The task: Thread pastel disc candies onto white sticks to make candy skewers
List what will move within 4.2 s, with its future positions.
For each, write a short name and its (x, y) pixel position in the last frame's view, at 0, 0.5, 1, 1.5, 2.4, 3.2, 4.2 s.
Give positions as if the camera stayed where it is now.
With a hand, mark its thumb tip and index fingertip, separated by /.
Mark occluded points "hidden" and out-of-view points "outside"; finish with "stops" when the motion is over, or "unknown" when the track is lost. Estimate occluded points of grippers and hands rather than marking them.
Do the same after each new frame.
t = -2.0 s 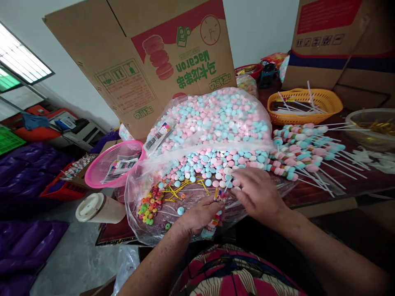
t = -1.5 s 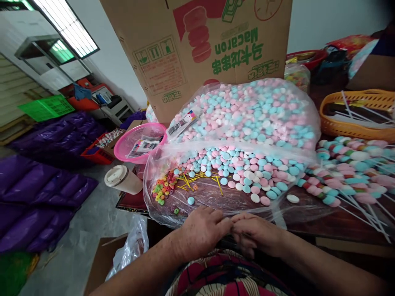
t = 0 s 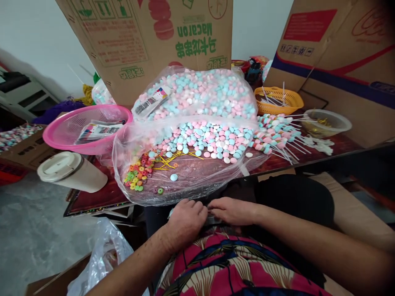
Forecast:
wrapped candy skewer: (211, 217) (172, 202) (187, 200) (190, 196) (204, 180) (202, 169) (206, 159)
gold twist tie: hidden hidden hidden hidden (214, 163) (199, 157) (205, 148)
left hand: (202, 214)/(202, 216) (172, 188)/(169, 191) (189, 183)/(183, 186) (192, 180)/(188, 184) (208, 166)/(205, 168) (204, 157)/(204, 165) (205, 147)/(201, 153)
right hand: (213, 215)/(212, 220) (226, 154)/(226, 161) (201, 158)/(202, 154) (206, 157)/(206, 158) (217, 168)/(218, 173) (205, 157)/(209, 165) (212, 147)/(211, 154)

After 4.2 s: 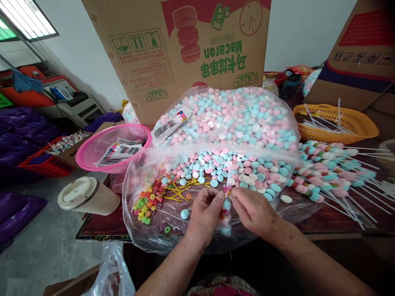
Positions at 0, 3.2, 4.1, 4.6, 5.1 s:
left hand: (226, 196)/(220, 198) (173, 129)/(164, 121) (176, 132)/(167, 121) (174, 130)/(170, 118) (176, 127)/(169, 117)
right hand: (235, 194)/(233, 202) (242, 130)/(241, 135) (174, 120)/(174, 122) (173, 124)/(173, 122) unknown

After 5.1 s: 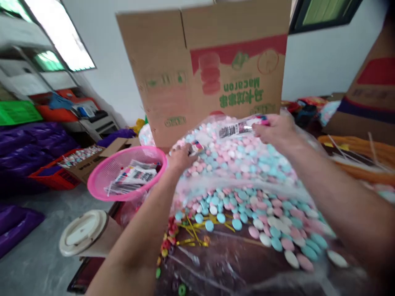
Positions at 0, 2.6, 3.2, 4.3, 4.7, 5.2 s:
clear printed candy wrapper: hidden (292, 247) (297, 270) (279, 269) (284, 273) (275, 270)
pastel candy skewer: hidden hidden (293, 219) (341, 267) (362, 279) (342, 279)
left hand: (197, 156)/(190, 145) (291, 248)/(285, 263) (298, 276)/(289, 277) (265, 265)/(265, 284) (272, 270)/(268, 281) (261, 260)/(258, 275)

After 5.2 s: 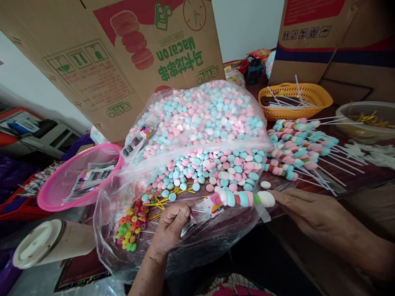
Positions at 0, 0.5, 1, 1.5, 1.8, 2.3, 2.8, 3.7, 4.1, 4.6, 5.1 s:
clear printed candy wrapper: (204, 211) (209, 207) (223, 208) (214, 206) (210, 207) (211, 209) (217, 218) (200, 219) (205, 220) (214, 214) (218, 214)
pastel candy skewer: (246, 199) (243, 206) (227, 174) (239, 169) (237, 194) (248, 210) (233, 217) (217, 214) (218, 215) (225, 209) (224, 213)
left hand: (189, 209)/(195, 219) (201, 206)/(201, 214) (214, 210)/(219, 213) (204, 208)/(208, 218) (196, 207)/(202, 212) (199, 206)/(203, 208) (241, 236)/(233, 219) (206, 237)/(217, 214) (219, 243)/(223, 220) (216, 224)/(215, 211) (227, 225)/(223, 210)
right hand: (288, 202)/(268, 197) (277, 206)/(256, 203) (231, 202)/(230, 201) (247, 193)/(250, 203) (273, 205)/(254, 198) (290, 210)/(262, 208) (262, 210)/(250, 216) (247, 205)/(238, 211) (249, 206)/(236, 207) (251, 203)/(242, 208) (251, 212)/(239, 216)

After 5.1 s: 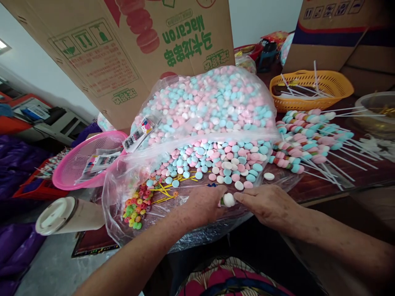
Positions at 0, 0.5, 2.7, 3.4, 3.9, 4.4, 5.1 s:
clear printed candy wrapper: (219, 201) (216, 206) (203, 204) (208, 205) (207, 221) (206, 211) (206, 212)
pastel candy skewer: (225, 200) (222, 206) (205, 203) (208, 205) (208, 220) (209, 208) (208, 212)
left hand: (227, 211)/(224, 197) (226, 222)/(223, 209) (207, 228)/(212, 203) (221, 217)/(217, 207) (208, 262)/(221, 230) (214, 227)/(216, 214) (224, 228)/(216, 221)
right hand: (252, 200)/(239, 203) (250, 206)/(239, 210) (239, 183)/(254, 195) (224, 195)/(238, 206) (237, 188)/(252, 197) (238, 186)/(252, 195) (225, 197)/(236, 208)

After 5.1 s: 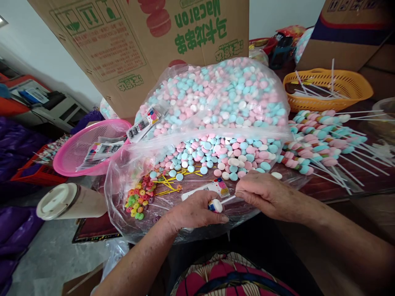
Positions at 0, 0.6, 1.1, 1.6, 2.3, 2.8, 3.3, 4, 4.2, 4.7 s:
clear printed candy wrapper: (212, 206) (213, 197) (208, 196) (215, 202) (209, 211) (218, 208) (218, 207) (201, 227) (189, 244) (178, 226)
pastel candy skewer: (215, 206) (214, 197) (211, 197) (216, 203) (211, 210) (218, 208) (218, 207) (201, 227) (189, 244) (178, 226)
left hand: (231, 223)/(222, 216) (213, 206)/(216, 194) (205, 201)/(209, 190) (226, 212)/(221, 206) (212, 239)/(218, 219) (232, 212)/(230, 209) (221, 199)/(218, 208) (217, 211)/(212, 221) (209, 220)/(205, 231) (169, 231)/(177, 225)
right hand: (236, 192)/(246, 204) (246, 187)/(262, 198) (252, 194)/(265, 209) (240, 191)/(253, 204) (243, 185)/(262, 194) (228, 191)/(241, 200) (222, 191)/(231, 201) (214, 199)/(215, 205) (209, 217)/(194, 212) (177, 212)/(186, 229)

